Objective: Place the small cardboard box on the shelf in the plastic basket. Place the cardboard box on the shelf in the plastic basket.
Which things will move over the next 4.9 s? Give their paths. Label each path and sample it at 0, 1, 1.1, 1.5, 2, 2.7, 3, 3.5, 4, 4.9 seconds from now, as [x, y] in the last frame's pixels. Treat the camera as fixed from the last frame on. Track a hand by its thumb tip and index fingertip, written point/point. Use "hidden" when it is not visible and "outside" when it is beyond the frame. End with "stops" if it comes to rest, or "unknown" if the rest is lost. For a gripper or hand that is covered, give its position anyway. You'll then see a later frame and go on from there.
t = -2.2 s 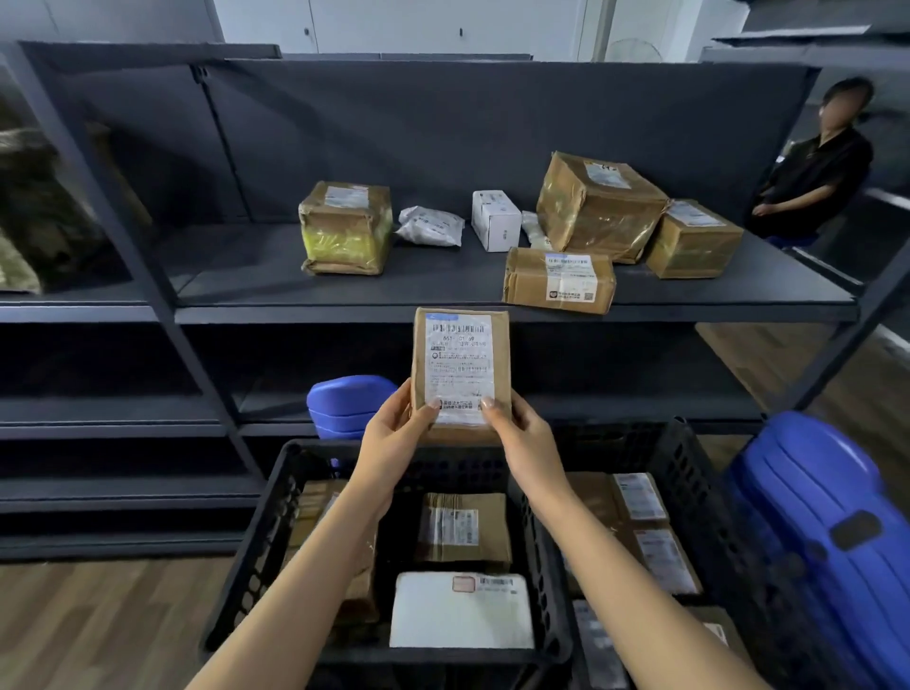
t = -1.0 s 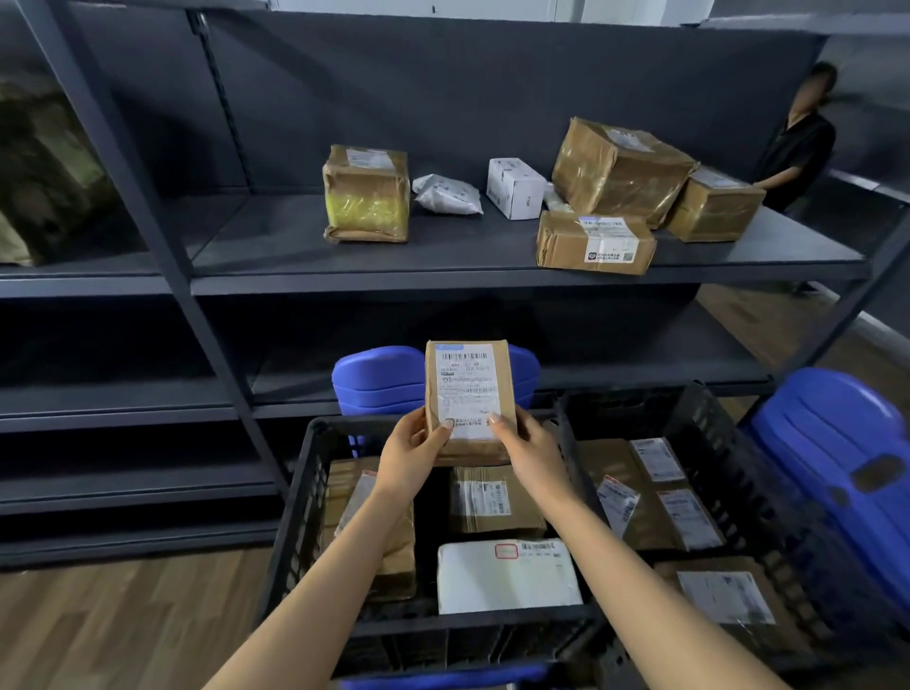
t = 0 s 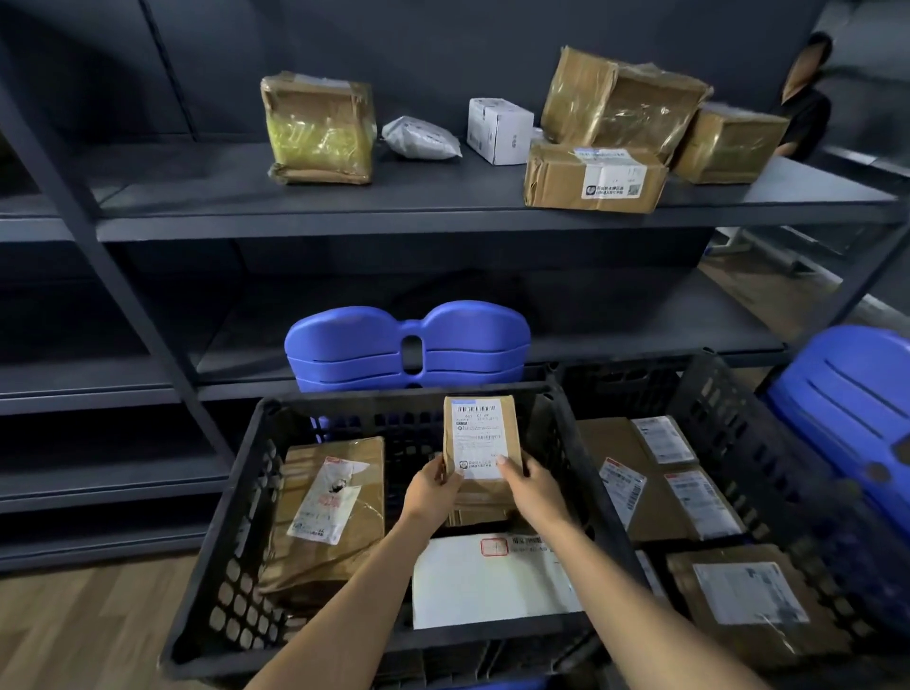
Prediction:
small flat cardboard box with large white label: [481, 444] [504, 456] [504, 452] [509, 461] stops
oblong cardboard box with blue-topped label: [594, 178] [594, 178] [594, 178] [594, 178] [594, 178] [594, 178] [594, 178] [595, 176] [584, 185] [625, 203]
left hand: [460, 472]/[458, 457] [500, 486]/[481, 456] [497, 485]/[479, 447] [496, 501]/[487, 455] [482, 447]/[468, 406] [511, 262]/[487, 224] [556, 204]/[521, 178] [558, 159]/[528, 168] [549, 163]/[530, 184] [583, 195]/[558, 195]
right hand: [498, 456]/[505, 452] [515, 471]/[529, 440] [509, 479]/[517, 444] [510, 483]/[513, 448] [512, 446]/[520, 409] [597, 262]/[610, 231] [672, 187]/[680, 161] [654, 152]/[654, 168] [639, 157]/[628, 183] [703, 195]/[691, 174]

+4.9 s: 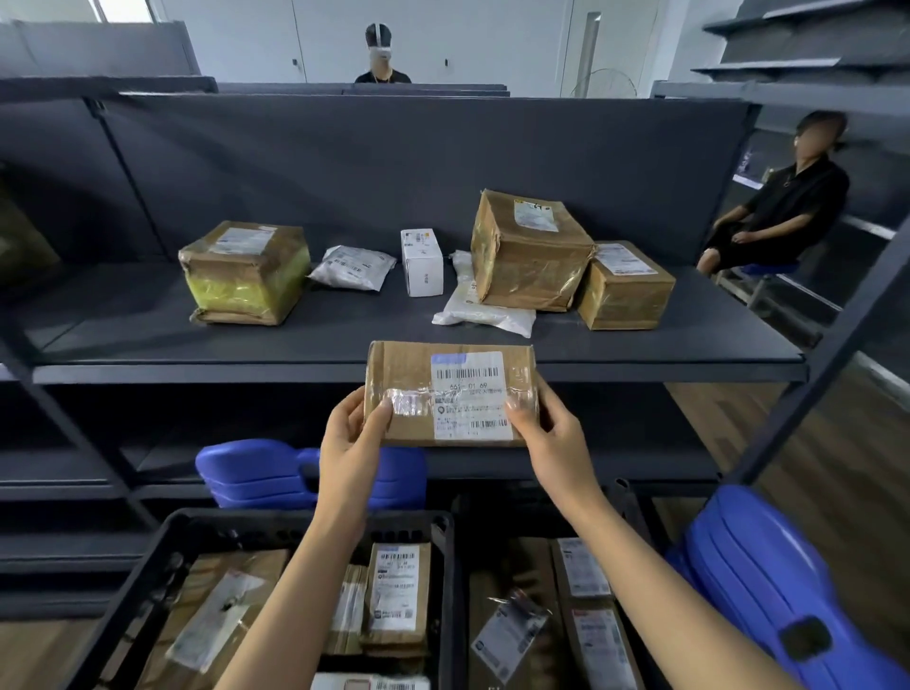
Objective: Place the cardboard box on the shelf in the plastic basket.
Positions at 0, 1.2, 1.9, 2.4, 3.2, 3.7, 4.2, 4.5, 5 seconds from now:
oblong cardboard box with blue-topped label: [451, 393] [449, 412] [506, 490] [550, 536] [555, 545] [521, 551] [508, 554] stops
left hand: [385, 402]/[379, 390] [395, 438]/[382, 424] [435, 518]/[434, 498] [493, 566]/[486, 553] [517, 589]/[498, 560] [501, 591]/[485, 559] [507, 587]/[494, 565] [516, 581]/[488, 550] [520, 619]/[495, 562]
right hand: [504, 402]/[513, 370] [526, 403]/[522, 392] [574, 499]/[575, 492] [624, 559]/[631, 537] [622, 578]/[626, 548] [571, 579]/[574, 553] [554, 577]/[560, 551] [548, 582]/[565, 546] [547, 605]/[551, 559]

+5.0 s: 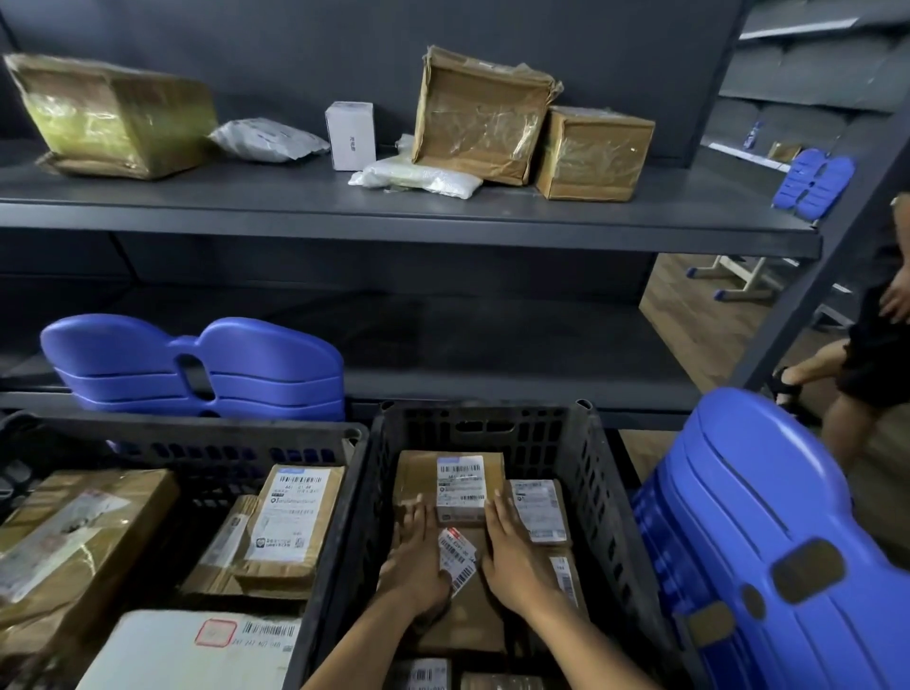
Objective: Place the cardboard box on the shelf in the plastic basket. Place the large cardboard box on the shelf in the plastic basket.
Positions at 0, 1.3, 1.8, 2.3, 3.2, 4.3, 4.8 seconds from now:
large taped cardboard box marked 69: [483, 117] [483, 117] [479, 118] [476, 150] [481, 112] [356, 254] [339, 277]
left hand: [447, 558]/[424, 493] [392, 156]/[383, 125] [430, 83]/[407, 74] [445, 67]/[420, 92] [441, 12]/[451, 44] outside/[93, 167] unknown
right hand: [481, 543]/[492, 491] [554, 181]/[574, 159] [547, 62]/[564, 58] [529, 72]/[547, 90] [554, 31]/[544, 35] [399, 243]/[427, 170] unknown

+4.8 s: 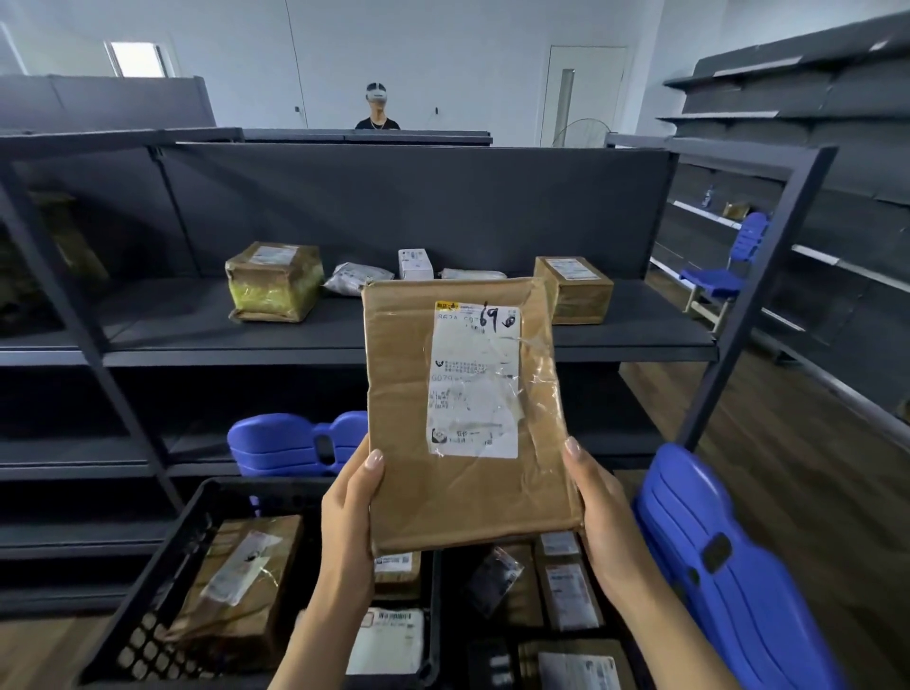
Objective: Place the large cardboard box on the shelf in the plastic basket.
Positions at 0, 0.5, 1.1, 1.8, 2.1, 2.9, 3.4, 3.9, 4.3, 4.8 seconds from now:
large taped cardboard box marked 69: [468, 413] [488, 427] [515, 488] [523, 560] [518, 564] [516, 621] [507, 626] [506, 634] [503, 629] [501, 622]
left hand: [385, 452]/[405, 436] [406, 463]/[427, 445] [461, 496]/[472, 499] [485, 595]/[485, 585] [481, 597]/[480, 580] [481, 647]/[484, 647] [469, 645]/[476, 644] [473, 670]/[453, 641] [498, 683]/[477, 632] outside/[497, 645]
right hand: [563, 447]/[526, 422] [578, 465]/[542, 440] [579, 509]/[568, 509] [585, 583]/[587, 570] [577, 585]/[577, 569] [571, 631]/[569, 607] [556, 633]/[551, 612] [552, 652]/[549, 631] [548, 663]/[560, 610] [532, 683]/[525, 638]

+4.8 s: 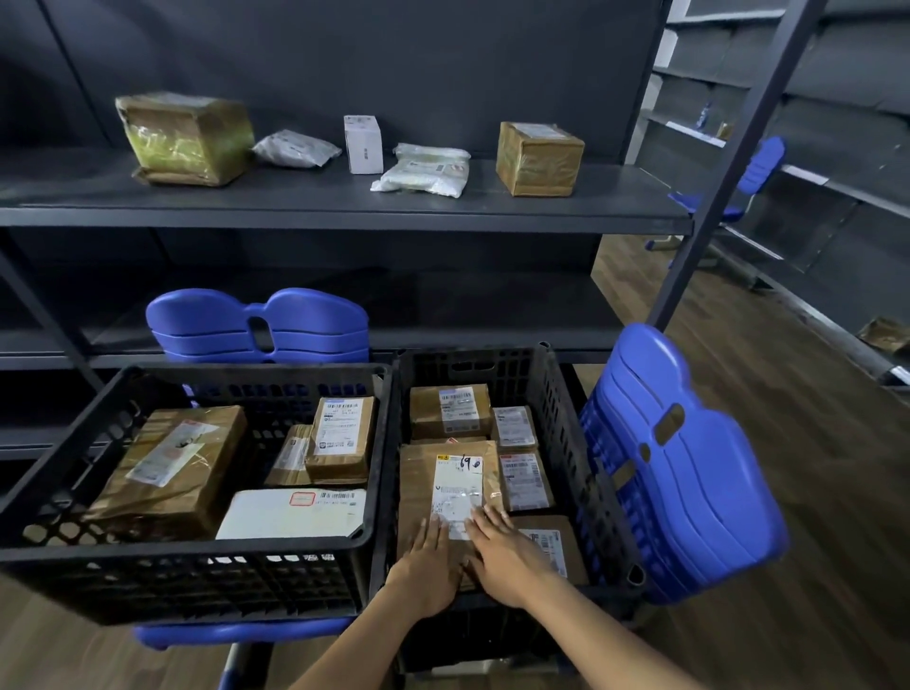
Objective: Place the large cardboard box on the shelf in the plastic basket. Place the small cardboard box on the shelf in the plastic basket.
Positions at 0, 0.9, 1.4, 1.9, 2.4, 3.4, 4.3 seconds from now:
small deep taped cardboard box with white label: [539, 158] [539, 158] [539, 158] [539, 158] [541, 154] [522, 186] [502, 225]
left hand: [458, 556]/[439, 515] [446, 299]/[424, 258] [500, 182]/[473, 165] [518, 145]/[489, 148] [530, 138]/[525, 167] [512, 206]/[496, 210] [461, 267]/[433, 250]
right hand: [471, 546]/[468, 509] [490, 314]/[506, 277] [565, 177]/[575, 159] [568, 131]/[575, 136] [561, 132]/[556, 159] [561, 212]/[560, 200] [563, 265]/[545, 242]

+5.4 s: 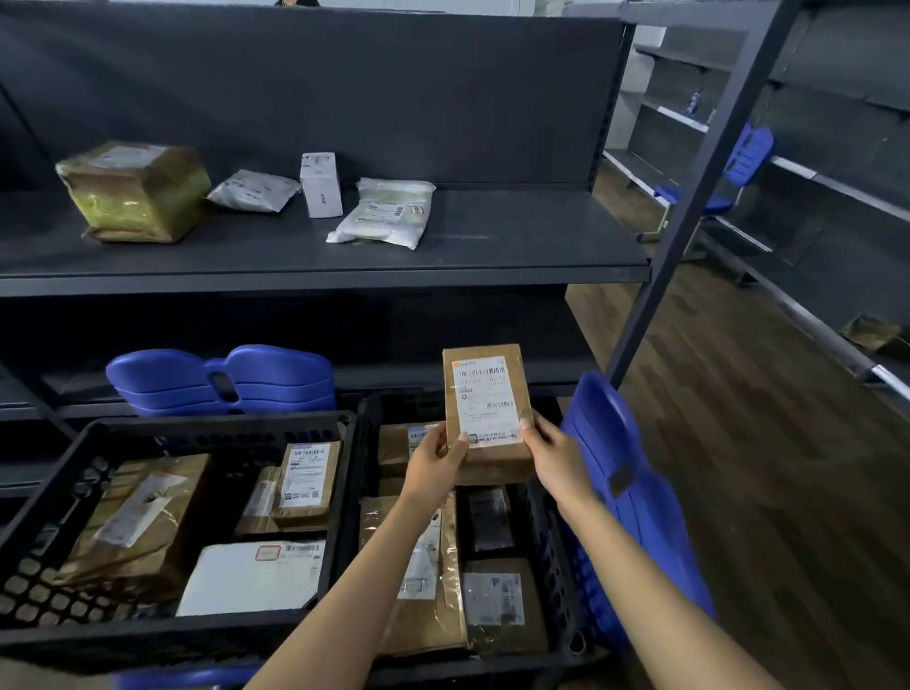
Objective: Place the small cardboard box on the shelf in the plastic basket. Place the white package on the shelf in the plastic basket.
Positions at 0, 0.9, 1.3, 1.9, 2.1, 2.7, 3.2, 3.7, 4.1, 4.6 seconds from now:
small deep taped cardboard box with white label: [488, 411] [482, 433] [489, 435] [484, 448] stops
left hand: [466, 432]/[456, 423] [463, 459]/[458, 462] [470, 457]/[464, 446] [470, 474]/[459, 461] [471, 476]/[460, 459] [468, 484]/[458, 457] [475, 499]/[472, 459] [476, 529]/[488, 481] [490, 527]/[486, 477] [464, 463]/[456, 421]
right hand: [521, 417]/[528, 408] [510, 441]/[519, 432] [513, 447]/[514, 437] [507, 464]/[521, 444] [507, 466]/[521, 443] [503, 463]/[506, 462] [487, 481]/[502, 451] [487, 511]/[490, 474] [488, 507]/[489, 472] [486, 442]/[475, 404]

